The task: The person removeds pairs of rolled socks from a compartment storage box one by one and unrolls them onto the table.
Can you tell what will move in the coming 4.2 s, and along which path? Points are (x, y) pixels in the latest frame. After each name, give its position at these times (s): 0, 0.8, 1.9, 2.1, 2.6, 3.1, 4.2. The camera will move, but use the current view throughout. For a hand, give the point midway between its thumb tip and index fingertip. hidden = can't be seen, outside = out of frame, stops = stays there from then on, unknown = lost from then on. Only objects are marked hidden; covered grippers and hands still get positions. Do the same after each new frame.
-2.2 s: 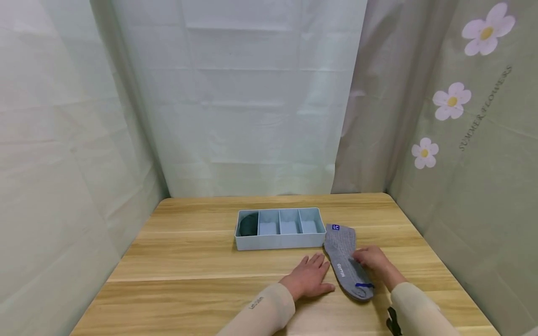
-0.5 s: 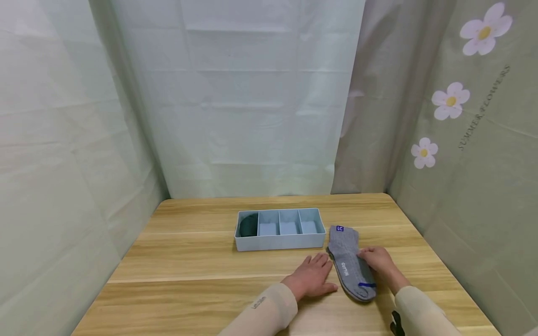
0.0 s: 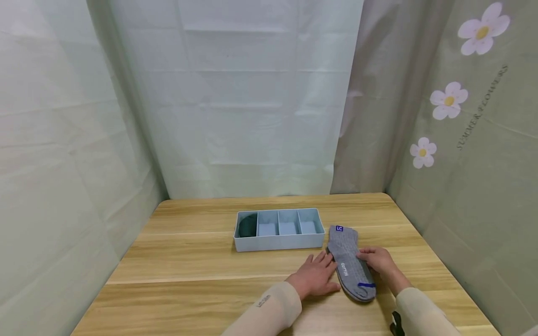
gray sock with blue stripe: (351, 264) (357, 263) (381, 269) (386, 270) (384, 263) stops

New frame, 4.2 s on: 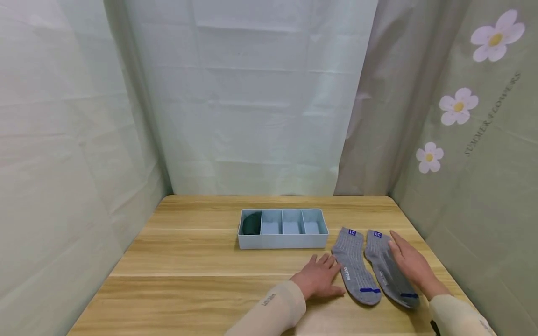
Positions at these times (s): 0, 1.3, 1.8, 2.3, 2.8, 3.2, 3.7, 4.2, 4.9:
left hand: (335, 280) (286, 227) (257, 210) (248, 208) (247, 214) (246, 217) (247, 225) (245, 226) (245, 216)
right hand: (380, 241) (319, 225) (313, 224) stops

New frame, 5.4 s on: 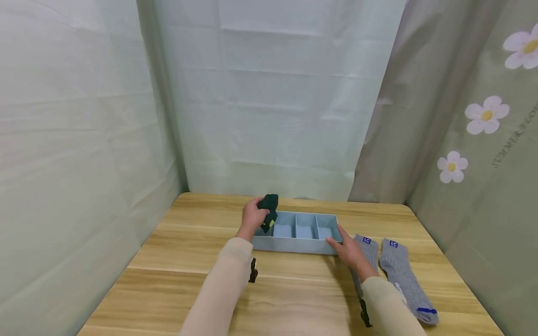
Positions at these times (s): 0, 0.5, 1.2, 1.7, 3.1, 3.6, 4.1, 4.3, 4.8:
pair of dark green socks: (269, 212) (282, 216) (280, 235) (268, 246) (252, 257) (241, 258) (237, 262) stops
left hand: (257, 205) (272, 209) (273, 225) (260, 239) (240, 252) (227, 255) (224, 259) stops
right hand: (325, 232) (308, 214) (276, 231) (266, 243) (255, 244) (253, 253) (244, 280) (238, 290) (230, 293)

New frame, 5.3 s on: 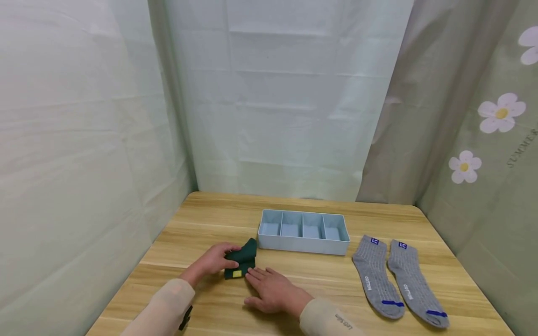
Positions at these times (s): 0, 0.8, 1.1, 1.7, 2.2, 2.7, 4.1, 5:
pair of dark green socks: (241, 259) (240, 258) (240, 255) (239, 254) (239, 252) (239, 251) (236, 246) (236, 247)
left hand: (230, 257) (225, 251) (223, 246) (223, 244) (221, 238) (223, 239) (211, 220) (210, 222)

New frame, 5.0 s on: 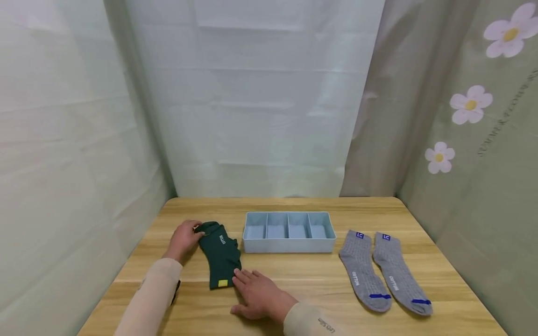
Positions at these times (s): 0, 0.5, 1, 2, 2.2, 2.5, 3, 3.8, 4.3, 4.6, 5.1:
left hand: (192, 229) (196, 231) (192, 226) (208, 232) (209, 231) (209, 231) (209, 231) (204, 233) (188, 240) (178, 245) (167, 257)
right hand: (221, 297) (221, 297) (222, 296) (222, 297) (221, 297) (219, 292) (216, 291) (214, 292) (209, 298) (214, 291) (222, 281)

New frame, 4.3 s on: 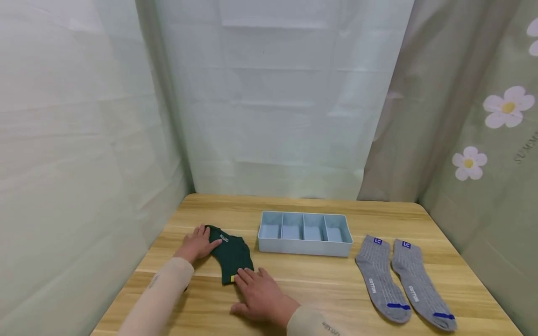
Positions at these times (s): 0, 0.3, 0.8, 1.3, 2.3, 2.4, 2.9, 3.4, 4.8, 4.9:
pair of dark green socks: (232, 252) (230, 251) (225, 249) (228, 249) (219, 248) (220, 248) (221, 249) (221, 249) (235, 256) (237, 256)
left hand: (204, 235) (194, 240) (183, 251) (194, 252) (189, 256) (192, 254) (199, 259) (201, 261) (218, 259) (220, 259)
right hand: (223, 294) (227, 287) (235, 277) (221, 286) (230, 270) (229, 272) (230, 278) unknown

